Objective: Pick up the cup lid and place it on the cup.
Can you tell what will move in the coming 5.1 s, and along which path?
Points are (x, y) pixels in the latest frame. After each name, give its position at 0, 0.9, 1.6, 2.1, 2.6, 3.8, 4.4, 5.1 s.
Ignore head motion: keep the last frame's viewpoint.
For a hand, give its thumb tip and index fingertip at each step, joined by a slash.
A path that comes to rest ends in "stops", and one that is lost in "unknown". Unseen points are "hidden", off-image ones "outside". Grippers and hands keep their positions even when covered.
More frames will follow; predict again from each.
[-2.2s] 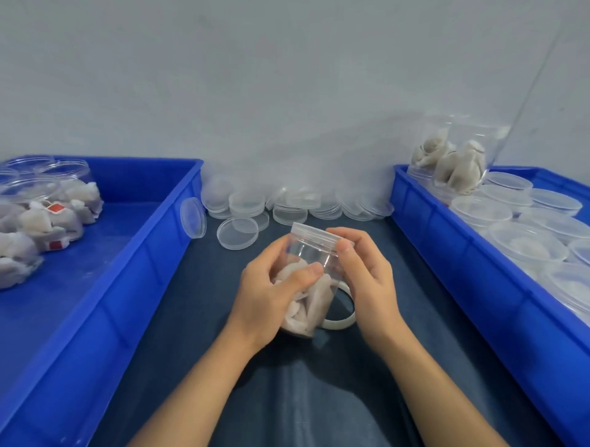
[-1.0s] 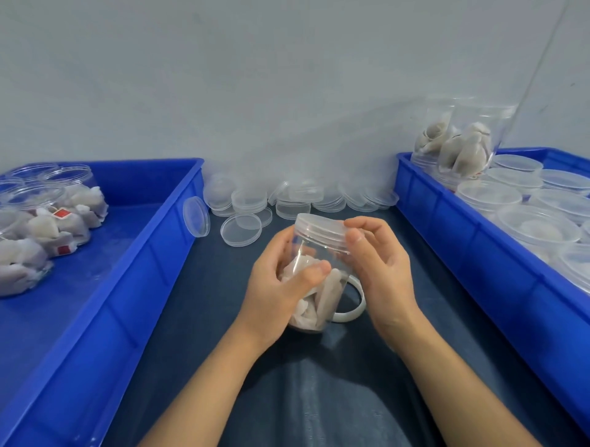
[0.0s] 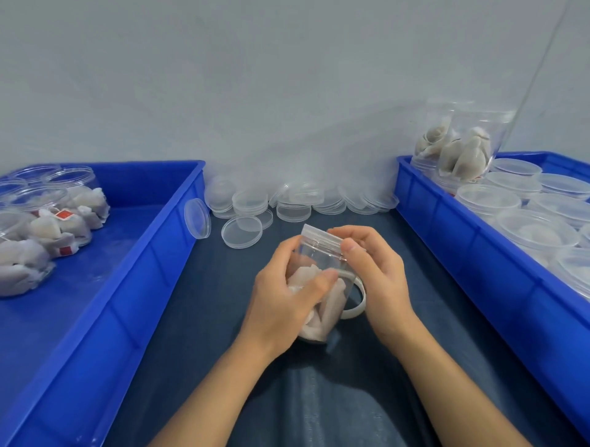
clear lidded plastic jar of tea bags: (317, 284) (319, 281) (318, 277) (309, 272) (321, 272) (318, 284) (329, 286) (323, 282)
left hand: (331, 273)/(321, 245) (343, 279)/(319, 238) (341, 278)/(314, 233) (327, 267)/(301, 231) (345, 288)/(313, 226) (317, 263)/(318, 246) (322, 260)/(327, 249) (314, 249)/(324, 253)
right hand: (346, 243)/(334, 235) (338, 243)/(340, 223) (334, 246)/(329, 236) (339, 253)/(330, 235) (336, 247)/(326, 223) (346, 246)/(334, 222) (351, 238)/(335, 226) (359, 228)/(338, 229)

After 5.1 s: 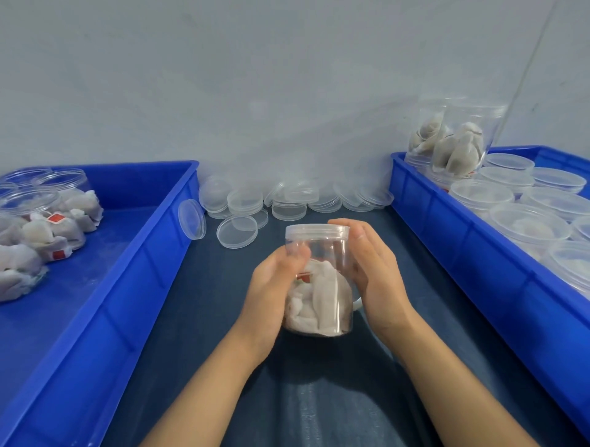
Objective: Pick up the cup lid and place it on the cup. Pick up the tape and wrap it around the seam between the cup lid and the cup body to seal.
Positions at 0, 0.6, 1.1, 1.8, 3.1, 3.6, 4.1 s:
clear lidded plastic jar of tea bags: (318, 280) (320, 285) (320, 279) (272, 257) (275, 251) stops
roll of clear tape: hidden hidden hidden (333, 284) (351, 252) (318, 280) (348, 253)
left hand: (308, 248)/(319, 251) (329, 279)/(324, 246) (346, 276)/(325, 232) (300, 259)/(254, 225) (316, 256)/(310, 257) (291, 247)/(293, 233) (311, 251)/(307, 237)
right hand: (353, 225)/(332, 227) (326, 244)/(324, 233) (321, 254)/(324, 233) (324, 277)/(326, 278) (376, 229)/(380, 262) (326, 240)/(316, 303) (381, 236)/(387, 280)

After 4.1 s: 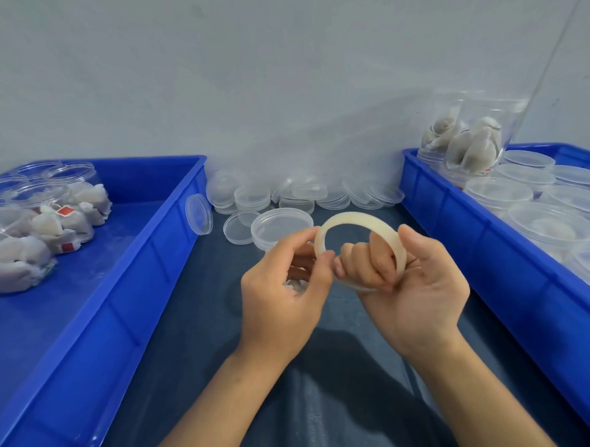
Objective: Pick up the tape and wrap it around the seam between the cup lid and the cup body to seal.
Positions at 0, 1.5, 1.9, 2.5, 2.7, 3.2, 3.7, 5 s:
roll of clear tape: (360, 251) (366, 238) (364, 253) (364, 243) (360, 244) (358, 264) (371, 265) (371, 269)
left hand: (321, 248)/(316, 234) (325, 251)/(330, 244) (335, 247)/(338, 246) (356, 266)/(362, 246) (346, 257)/(359, 247) (332, 251)/(347, 248) (345, 263)/(344, 257) (344, 270)/(347, 267)
right hand: (395, 234)/(400, 280) (402, 225)/(397, 251) (389, 226)/(379, 252) (389, 236)/(376, 252) (384, 235)/(369, 251) (360, 235)/(348, 225) (376, 236)/(361, 234) (374, 238)/(362, 238)

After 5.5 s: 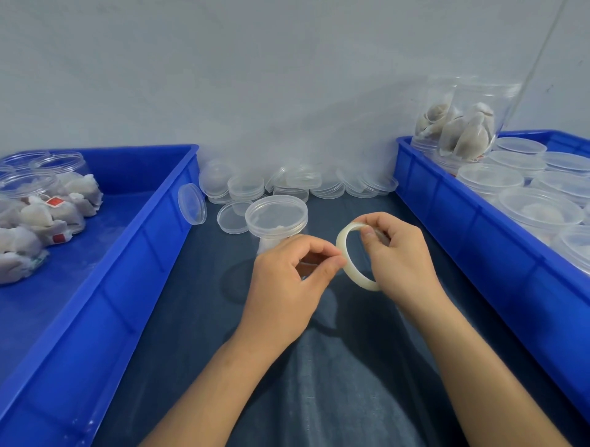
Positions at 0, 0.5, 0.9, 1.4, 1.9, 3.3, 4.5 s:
roll of clear tape: (362, 256) (364, 264) (366, 269) (366, 271) (365, 269) (364, 260) (349, 258)
left hand: (338, 260)/(339, 257) (333, 262)/(340, 255) (334, 265)/(341, 259) (331, 263)/(338, 259) (338, 263)/(340, 255) (318, 252)/(327, 260) (317, 261)/(332, 279)
right hand: (367, 227)/(352, 227) (362, 236)/(348, 240) (360, 242)/(345, 248) (358, 243)/(342, 249) (357, 241)/(342, 245) (366, 229)/(353, 232) (356, 235)/(337, 231)

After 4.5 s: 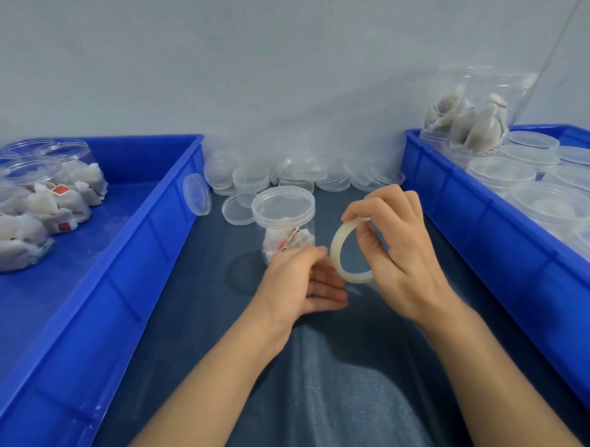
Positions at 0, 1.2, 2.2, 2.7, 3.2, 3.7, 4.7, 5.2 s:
clear lidded plastic jar of tea bags: (285, 229) (285, 229) (285, 229) (285, 229) (303, 233) (311, 236) (308, 240) (305, 245)
roll of clear tape: (357, 250) (369, 256) (358, 251) (362, 243) (362, 246) (365, 247) (363, 249) (356, 254)
left hand: (323, 252)/(338, 271) (332, 263)/(337, 271) (328, 247)/(320, 259) (282, 234)/(253, 207) (329, 250)/(301, 194) (333, 257)/(313, 201) (324, 231)/(316, 215) (318, 229)/(311, 210)
right hand: (365, 227)/(345, 222) (376, 205)/(361, 220) (340, 247)/(342, 242) (343, 237)/(342, 241) (337, 238)/(337, 243) (339, 234)/(347, 242) (328, 239)/(358, 224) (361, 238)/(351, 222)

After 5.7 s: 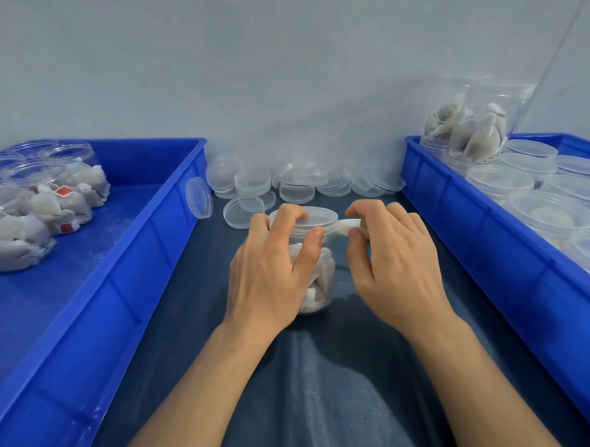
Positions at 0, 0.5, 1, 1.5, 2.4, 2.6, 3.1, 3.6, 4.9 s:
clear lidded plastic jar of tea bags: (305, 260) (307, 263) (311, 264) (302, 271) (305, 277) (304, 278) (299, 254) (297, 239) (294, 248)
roll of clear tape: (357, 229) (360, 227) (361, 234) (355, 251) (367, 245) (365, 247) (361, 247) (342, 248) (351, 240)
left hand: (317, 226)/(307, 216) (312, 228)/(307, 218) (307, 231)/(296, 210) (298, 225)/(289, 220) (298, 227)/(298, 223) (295, 228)/(289, 218) (285, 217)/(286, 209) (316, 226)/(283, 190) (300, 223)/(276, 212)
right hand: (357, 233)/(352, 221) (352, 232)/(352, 220) (353, 230)/(348, 220) (344, 244)/(328, 212) (353, 236)/(336, 220) (349, 236)/(331, 223) (340, 236)/(332, 226) (345, 240)/(327, 223) (355, 232)/(338, 213)

